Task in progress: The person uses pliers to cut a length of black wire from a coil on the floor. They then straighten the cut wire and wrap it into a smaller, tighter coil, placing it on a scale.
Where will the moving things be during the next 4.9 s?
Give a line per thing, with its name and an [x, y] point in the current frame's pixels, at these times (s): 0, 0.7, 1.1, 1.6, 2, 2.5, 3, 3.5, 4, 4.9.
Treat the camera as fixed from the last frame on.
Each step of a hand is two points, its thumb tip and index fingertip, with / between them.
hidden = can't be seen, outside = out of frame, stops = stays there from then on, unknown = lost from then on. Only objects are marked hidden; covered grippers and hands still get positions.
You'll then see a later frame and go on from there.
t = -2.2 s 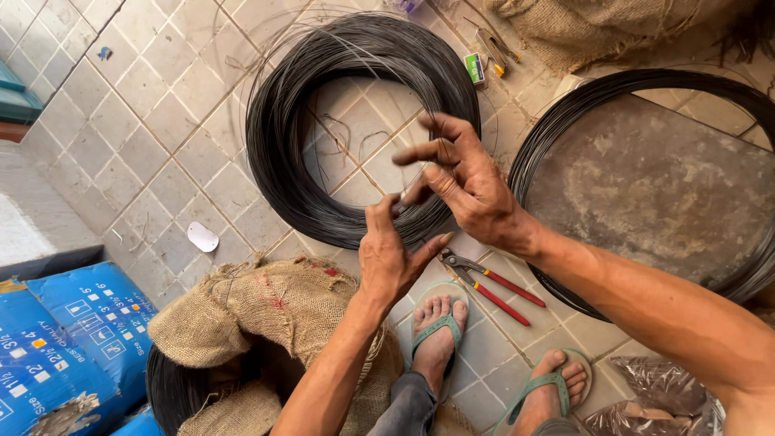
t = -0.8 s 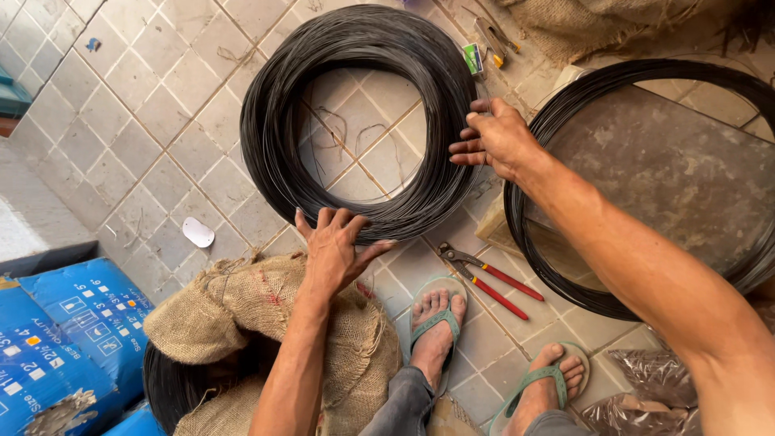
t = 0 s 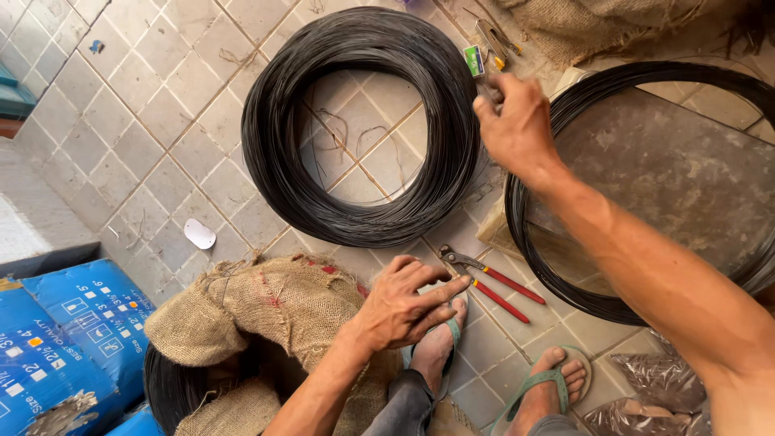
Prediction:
left hand: [454, 309]/[469, 280] [423, 278]/[431, 247] [290, 109]/[208, 81] [283, 97]/[252, 76] [271, 53]/[283, 71] [282, 114]/[277, 118] [302, 119]/[263, 86] [417, 243]/[409, 190] [402, 235]/[410, 192] [434, 219]/[415, 206]
right hand: [478, 99]/[484, 93] [465, 94]/[461, 92] [476, 112]/[467, 105] [539, 60]/[527, 60] outside/[616, 24] [480, 143]/[478, 140] [451, 182]/[450, 192] [421, 132]/[475, 53] [424, 120]/[457, 60] [427, 112]/[442, 86]

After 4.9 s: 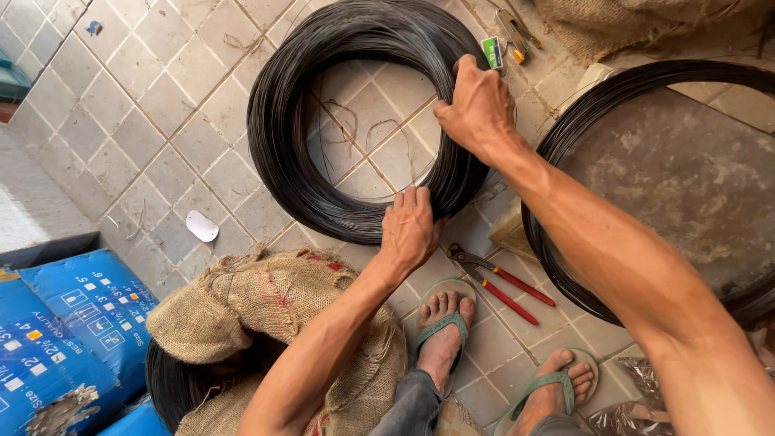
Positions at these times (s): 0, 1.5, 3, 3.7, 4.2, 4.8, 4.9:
red-handled pliers: [495, 280] [495, 280] [480, 271] [432, 250] [375, 234] [377, 252] [378, 254]
loose bundle of black wire loops: hidden [382, 116] [170, 143] [215, 158] [264, 179] [237, 186] [234, 190]
left hand: [445, 218]/[426, 204] [452, 239]/[435, 234] [240, 303]/[292, 304] [307, 352]/[330, 349] [339, 420]/[366, 405] [336, 420]/[364, 403] [336, 429]/[360, 412]
right hand: [443, 107]/[460, 80] [457, 95]/[438, 93] [488, 297]/[482, 254] [426, 259]/[407, 238] [365, 239]/[351, 220] [374, 256]/[358, 236] [375, 256]/[358, 238]

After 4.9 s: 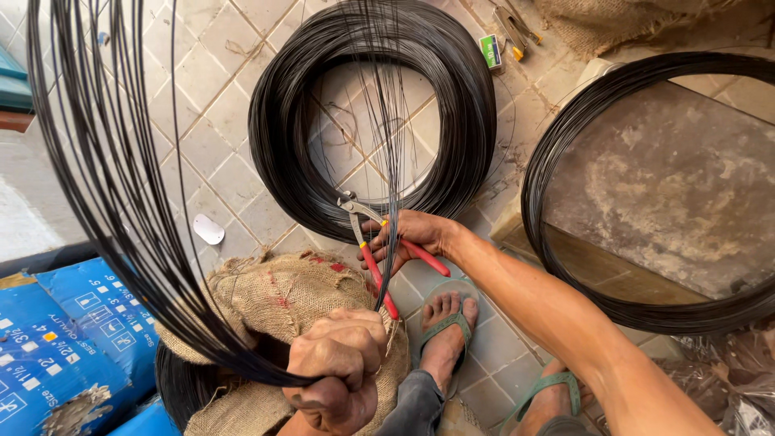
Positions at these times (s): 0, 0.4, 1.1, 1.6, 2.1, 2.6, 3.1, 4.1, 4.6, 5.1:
red-handled pliers: [378, 245] [382, 240] [401, 245] [438, 255] stops
thin black wire coil: [664, 194] [664, 194] [664, 194] [664, 194] [664, 194] [682, 182] [682, 180] [644, 170] [641, 176] [685, 173]
loose bundle of black wire loops: [218, 170] [203, 183] [188, 165] [649, 207] [696, 175] hidden hidden hidden hidden hidden
left hand: [313, 394]/[346, 386] [307, 407]/[349, 391] [328, 360]/[346, 353] [489, 355]/[492, 332] [564, 313]/[540, 292] [575, 274]/[576, 276] [522, 258]/[506, 220] [592, 297]/[602, 277] [602, 296]/[590, 292] [614, 296]/[605, 291]
right hand: [374, 246]/[358, 229] [372, 241]/[372, 231] [399, 270]/[394, 230] outside outside outside outside [707, 271]/[683, 283] [693, 278]/[681, 280] outside

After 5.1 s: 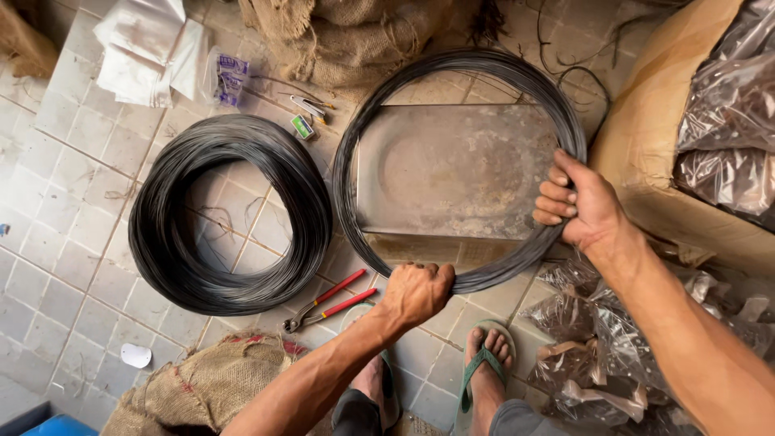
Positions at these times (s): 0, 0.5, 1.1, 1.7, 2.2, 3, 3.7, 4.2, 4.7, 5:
thin black wire coil: [459, 171] [475, 128] [475, 136] [383, 148] [359, 188] [483, 241] [477, 204] [486, 205] [496, 209] [492, 209]
left hand: [444, 283]/[440, 282] [449, 226]/[442, 232] [442, 280]/[433, 287] [405, 284]/[397, 287] [403, 318]/[398, 303] outside/[394, 371] [392, 226]/[374, 284] [413, 223]/[385, 280] [426, 233]/[373, 280] [427, 232]/[378, 275]
right hand: [557, 149]/[566, 182] [571, 117]/[577, 142] [608, 132]/[610, 190] [478, 122]/[487, 164] [485, 301]/[551, 409] [659, 183]/[620, 236] [546, 218]/[505, 205] [540, 360]/[542, 346] outside outside

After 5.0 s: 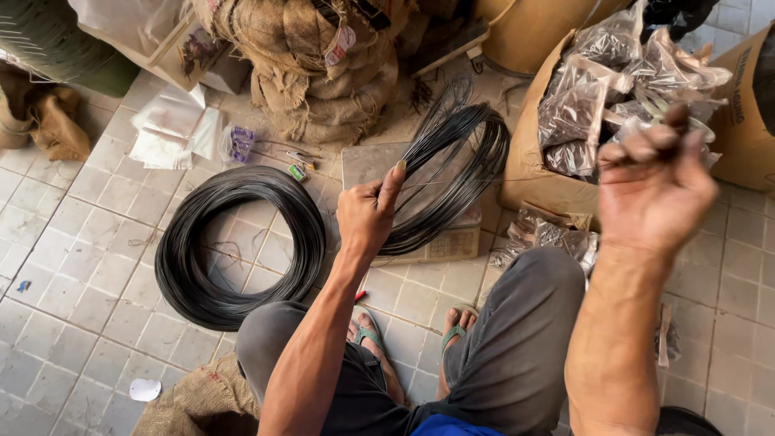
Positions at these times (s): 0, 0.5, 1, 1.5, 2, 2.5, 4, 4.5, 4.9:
thin black wire coil: [440, 179] [439, 195] [425, 194] [424, 194] [429, 197] [425, 189] [445, 199] [438, 204] [441, 193]
left hand: [401, 170]/[376, 211] [386, 183]/[372, 233] [325, 169]/[335, 227] [346, 189]/[325, 231] [313, 189]/[331, 241] [320, 191]/[328, 238] [375, 243]/[343, 262] [349, 241]/[325, 263] [324, 207]/[312, 237]
right hand: [694, 133]/[678, 110] [500, 182]/[474, 164] [428, 232]/[429, 207] [545, 174]/[655, 200] [523, 140]/[509, 161] [534, 145]/[518, 159] [544, 280]/[757, 157] [527, 182]/[533, 173] [538, 165]/[560, 199]

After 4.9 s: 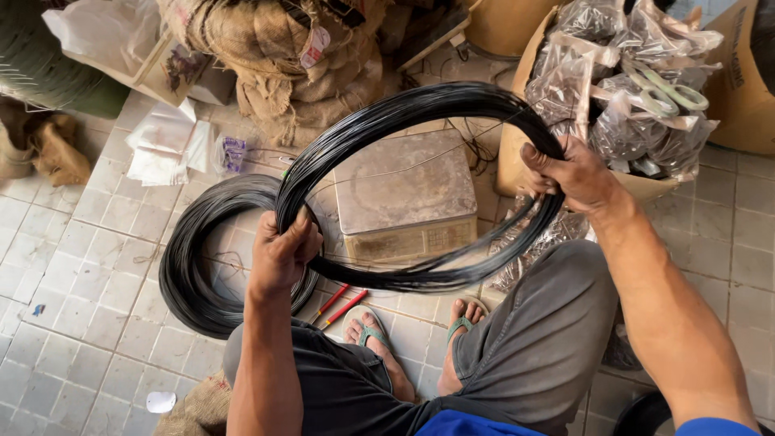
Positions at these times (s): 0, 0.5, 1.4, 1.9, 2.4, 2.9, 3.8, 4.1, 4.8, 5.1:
thin black wire coil: [420, 187] [411, 175] [428, 158] [417, 205] [417, 209] [424, 207] [393, 144] [450, 171] [430, 178] [398, 192]
left hand: [305, 211]/[296, 243] [289, 211]/[288, 245] [300, 216]/[295, 251] [366, 248]/[343, 269] [345, 245]/[325, 270] [346, 222]/[327, 247] [467, 245]/[449, 258] [461, 244]/[441, 260] [414, 209]/[407, 252] [351, 189]/[369, 232]
right hand: [516, 149]/[543, 181] [521, 169]/[520, 191] [540, 160]/[531, 135] [448, 227]/[477, 132] [484, 170]/[507, 180] [503, 164]/[526, 189] [436, 130]/[468, 158] [474, 119]/[501, 146] [447, 75]/[405, 113] [418, 328]/[410, 303]

